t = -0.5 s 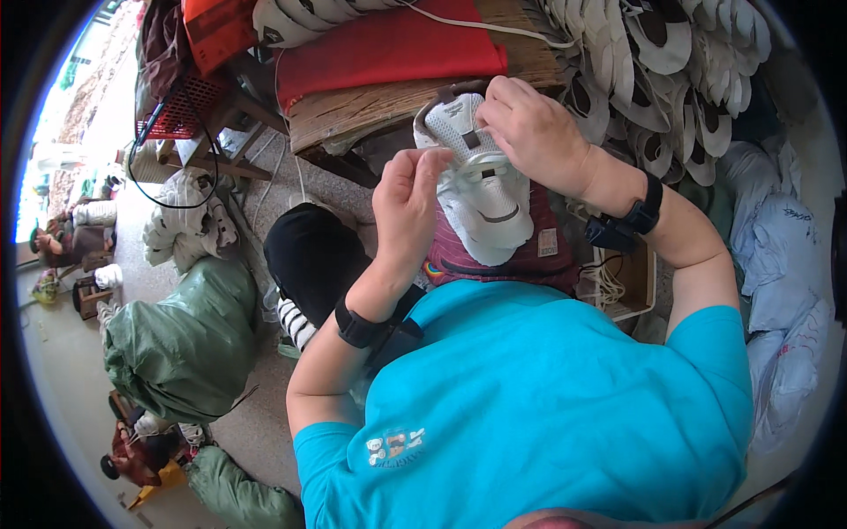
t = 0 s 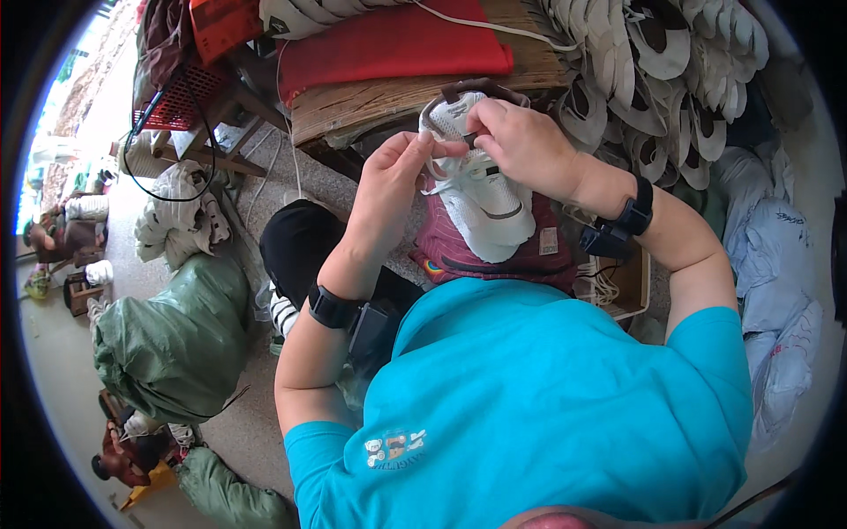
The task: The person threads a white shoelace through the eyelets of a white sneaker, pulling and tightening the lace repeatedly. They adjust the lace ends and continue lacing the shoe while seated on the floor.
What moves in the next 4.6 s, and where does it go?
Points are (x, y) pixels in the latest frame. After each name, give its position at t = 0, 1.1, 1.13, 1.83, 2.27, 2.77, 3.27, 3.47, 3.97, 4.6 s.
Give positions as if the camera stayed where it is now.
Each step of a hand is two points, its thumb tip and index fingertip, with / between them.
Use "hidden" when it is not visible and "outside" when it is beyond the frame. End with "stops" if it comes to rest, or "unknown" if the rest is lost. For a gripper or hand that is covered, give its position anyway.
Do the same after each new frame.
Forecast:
white shoelace: (463, 164) (481, 150) (484, 149) (501, 155) (494, 159) (495, 157) (496, 138) (495, 137) (492, 141) (490, 155)
left hand: (426, 132)/(442, 152) (445, 157)/(442, 152) (447, 157)/(443, 152) (465, 148)/(462, 137) (471, 144)/(468, 137) (477, 175)/(467, 157) (460, 159)/(448, 176) (452, 166)/(436, 171) (434, 143)/(424, 125) (462, 137)/(453, 130)
right hand: (484, 138)/(481, 120) (404, 33)/(406, 31) (388, 7)/(391, 2) (490, 112)/(496, 105) (504, 140)/(510, 129) (512, 87)/(509, 95) (604, 59)/(615, 70) (676, 60)/(687, 76) (679, 63)/(679, 57) (518, 165)/(522, 151)

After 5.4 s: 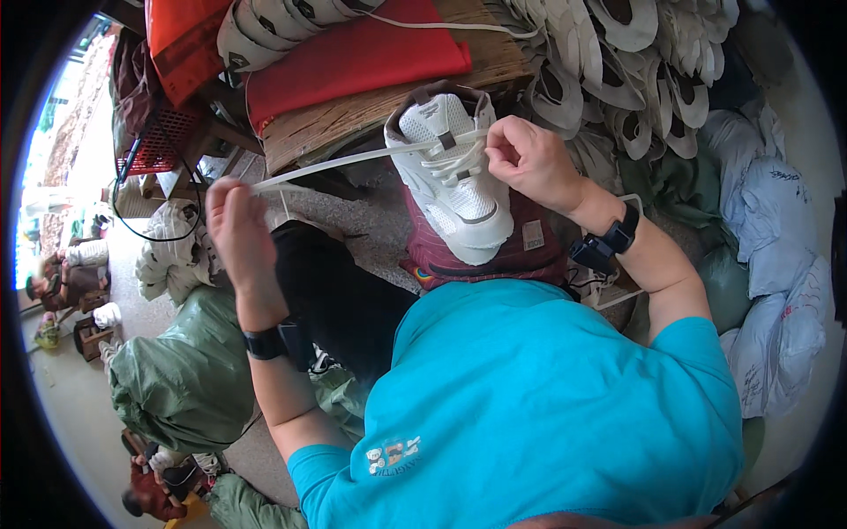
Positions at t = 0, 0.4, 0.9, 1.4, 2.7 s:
left hand: (238, 184)/(231, 183) (328, 167)/(314, 147) (404, 165)/(391, 154) (392, 175)/(395, 163) (309, 190)/(307, 178)
right hand: (494, 150)/(498, 140) (478, 136)/(478, 124) (474, 133)/(482, 125) (488, 123)/(490, 124) (548, 114)/(541, 100)

